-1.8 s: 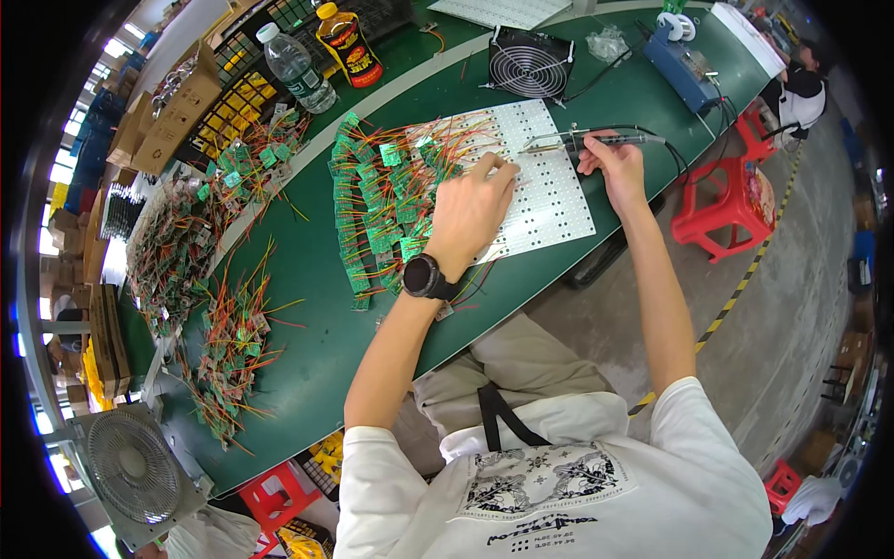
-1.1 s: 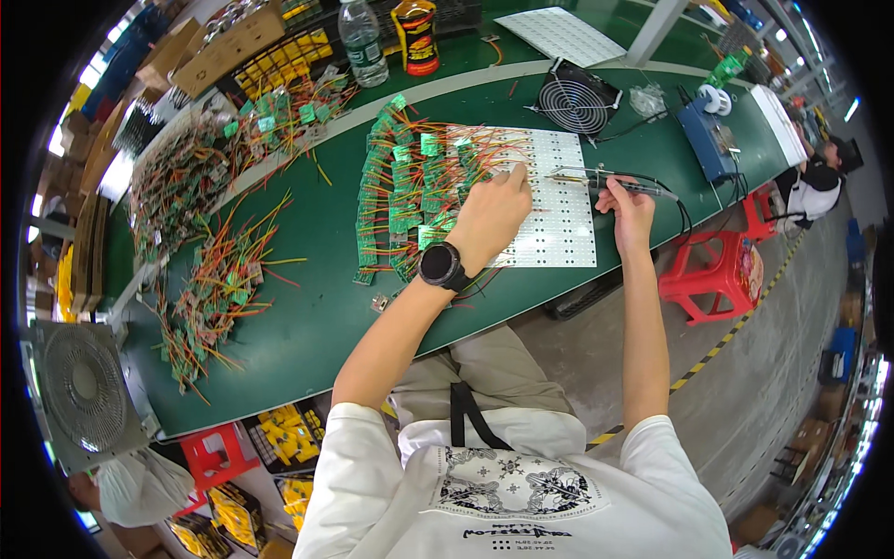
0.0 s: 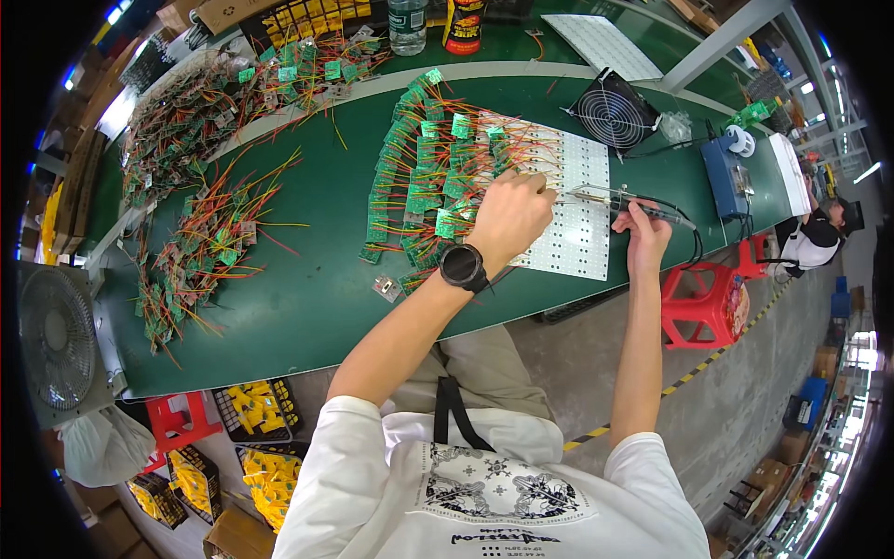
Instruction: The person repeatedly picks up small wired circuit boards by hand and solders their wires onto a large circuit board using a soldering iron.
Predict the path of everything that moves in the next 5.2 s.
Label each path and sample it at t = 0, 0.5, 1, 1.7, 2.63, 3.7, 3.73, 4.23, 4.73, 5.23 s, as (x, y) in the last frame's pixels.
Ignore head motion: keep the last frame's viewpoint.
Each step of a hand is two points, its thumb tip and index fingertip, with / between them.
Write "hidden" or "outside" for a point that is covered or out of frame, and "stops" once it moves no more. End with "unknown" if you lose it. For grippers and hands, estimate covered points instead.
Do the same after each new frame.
small green wired circuit board: hidden hidden hidden hidden (246, 229) (267, 320) (267, 321) (300, 339) (411, 316) (456, 298)
left hand: (545, 205)/(539, 205) (541, 201)/(537, 200) (543, 202)/(539, 200) (539, 203)/(534, 199) (249, 238)/(233, 229) (252, 311)/(267, 304) (257, 311)/(271, 307) (296, 328)/(302, 323) (398, 294)/(404, 285) (449, 283)/(450, 270)

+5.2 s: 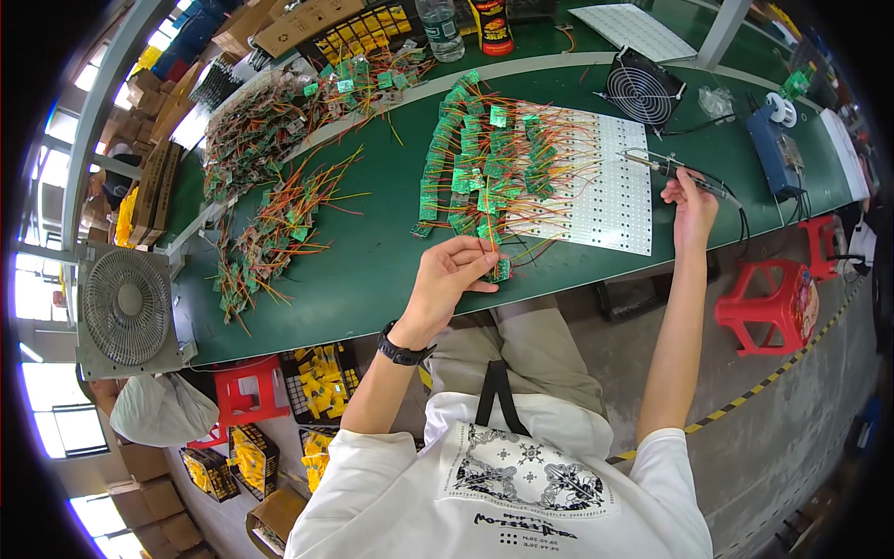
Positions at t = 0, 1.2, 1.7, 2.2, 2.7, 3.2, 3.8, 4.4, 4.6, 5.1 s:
left hand: (491, 254)/(494, 245) (592, 180)/(590, 182) (585, 190)/(581, 189) (586, 197)/(580, 196) (582, 193)/(580, 191) (581, 190)/(577, 188) (580, 191)/(578, 188) (581, 191)/(579, 189) (582, 190)/(581, 186) (600, 213)/(593, 209)
right hand: (681, 172)/(678, 169) (675, 172)/(672, 170) (673, 174)/(671, 174) (674, 186)/(672, 182) (667, 185)/(665, 180) (665, 186)/(664, 180) (665, 187)/(663, 182) (669, 187)/(667, 181) (673, 183)/(670, 177) (677, 184)/(673, 176)

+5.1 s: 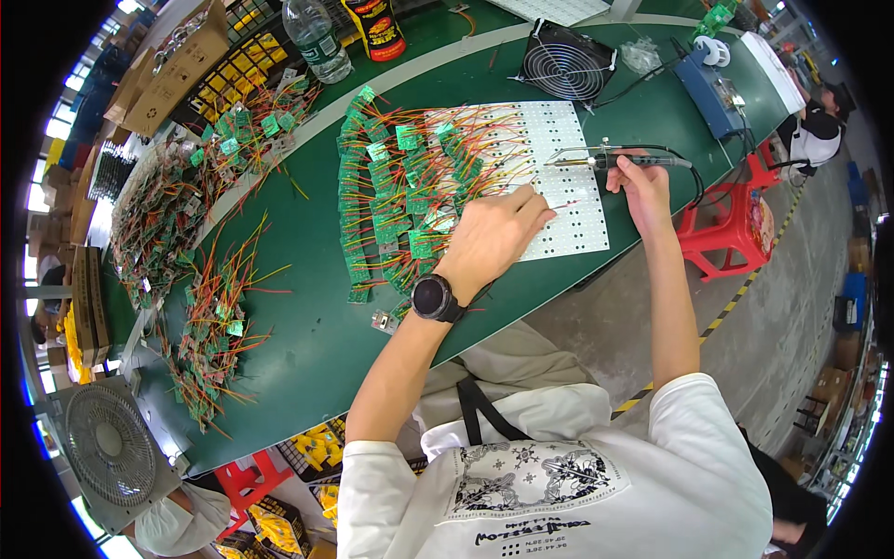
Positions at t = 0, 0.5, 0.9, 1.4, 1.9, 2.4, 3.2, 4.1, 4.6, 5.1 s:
small green wired circuit board: hidden hidden hidden hidden hidden hidden (248, 338) (339, 353) hidden hidden
left hand: (547, 220)/(537, 216) (525, 200)/(525, 196) (522, 199)/(520, 198) (522, 199)/(519, 198) (523, 196)/(521, 194) (411, 258)/(399, 233) (246, 323)/(241, 323) (339, 316)/(340, 313) (529, 227)/(521, 219) (513, 206)/(507, 205)

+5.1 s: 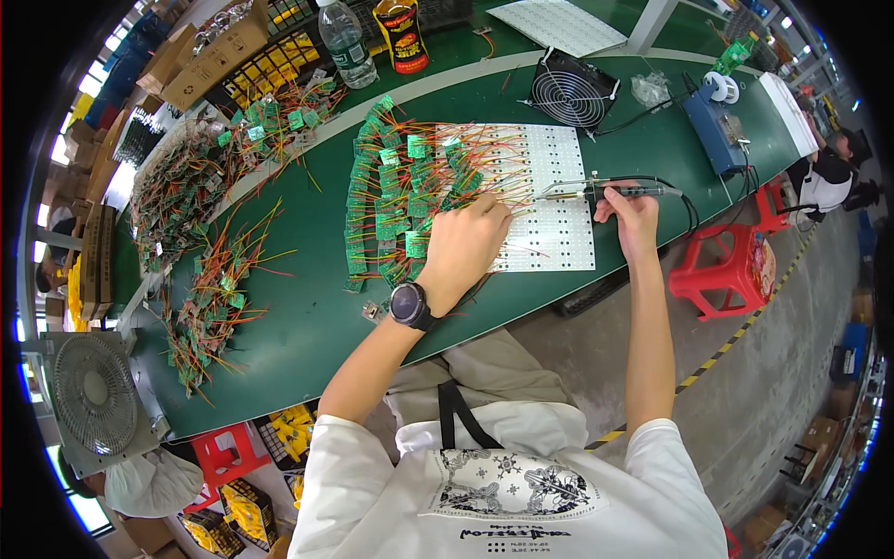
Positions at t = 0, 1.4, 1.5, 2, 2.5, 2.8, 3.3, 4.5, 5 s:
left hand: (506, 220)/(501, 218) (503, 221)/(501, 218) (502, 221)/(501, 218) (526, 244)/(524, 235) (518, 287)/(515, 267) (517, 234)/(514, 229) (506, 225)/(503, 222) (508, 231)/(512, 213) (273, 289)/(267, 278)

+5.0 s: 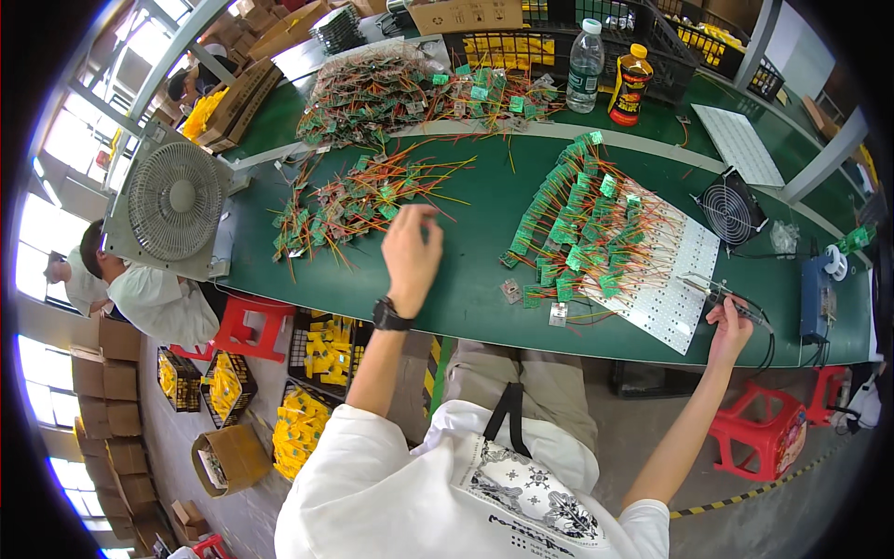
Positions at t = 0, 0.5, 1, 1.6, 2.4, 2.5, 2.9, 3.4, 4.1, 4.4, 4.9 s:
small green wired circuit board: hidden (413, 171) (409, 182) (422, 195) (389, 134) (387, 129) (500, 204) (638, 297) hidden hidden hidden
left hand: (435, 221)/(436, 209) (407, 193)/(412, 182) (409, 173)/(403, 165) (424, 189)/(417, 174) (386, 124)/(384, 113) (384, 122)/(384, 113) (495, 182)/(498, 190) (636, 277)/(640, 274) (653, 288)/(652, 284) (643, 288)/(643, 285) (643, 286)/(643, 284)
right hand: (729, 300)/(727, 292) (727, 296)/(726, 288) (726, 296)/(723, 291) (724, 297)/(722, 293) (726, 294)/(724, 288) (725, 296)/(724, 290) (728, 289)/(725, 288) (725, 306)/(722, 299) (718, 307)/(719, 300) stops

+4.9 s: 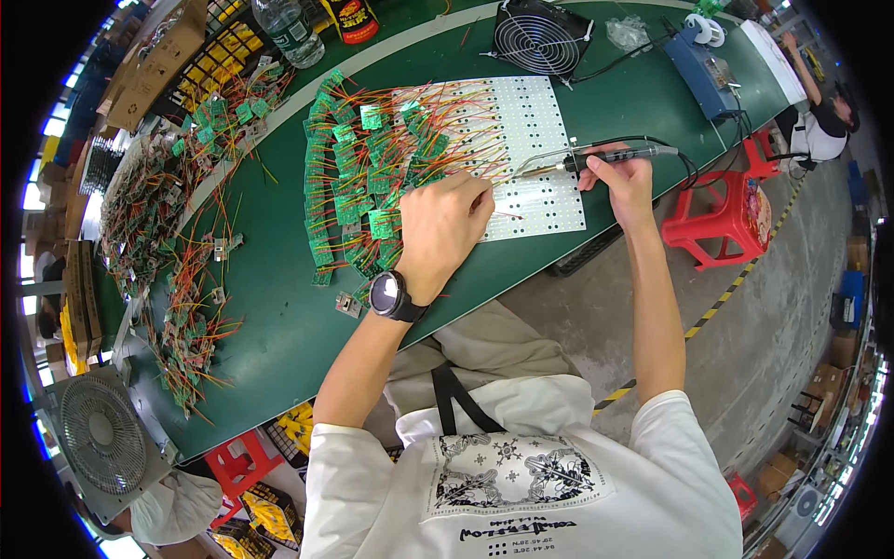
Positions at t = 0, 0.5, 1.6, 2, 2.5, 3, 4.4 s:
left hand: (484, 193)/(482, 190) (484, 192)/(482, 191) (488, 189)/(480, 188) (487, 188)/(478, 187) (491, 188)/(483, 187) (365, 189)/(351, 184) (371, 241)/(369, 238)
right hand: (590, 160)/(587, 152) (591, 158)/(588, 150) (594, 160)/(590, 151) (592, 161)/(588, 152) (602, 158)/(596, 148) (604, 152)/(599, 142) (605, 148)/(601, 142)

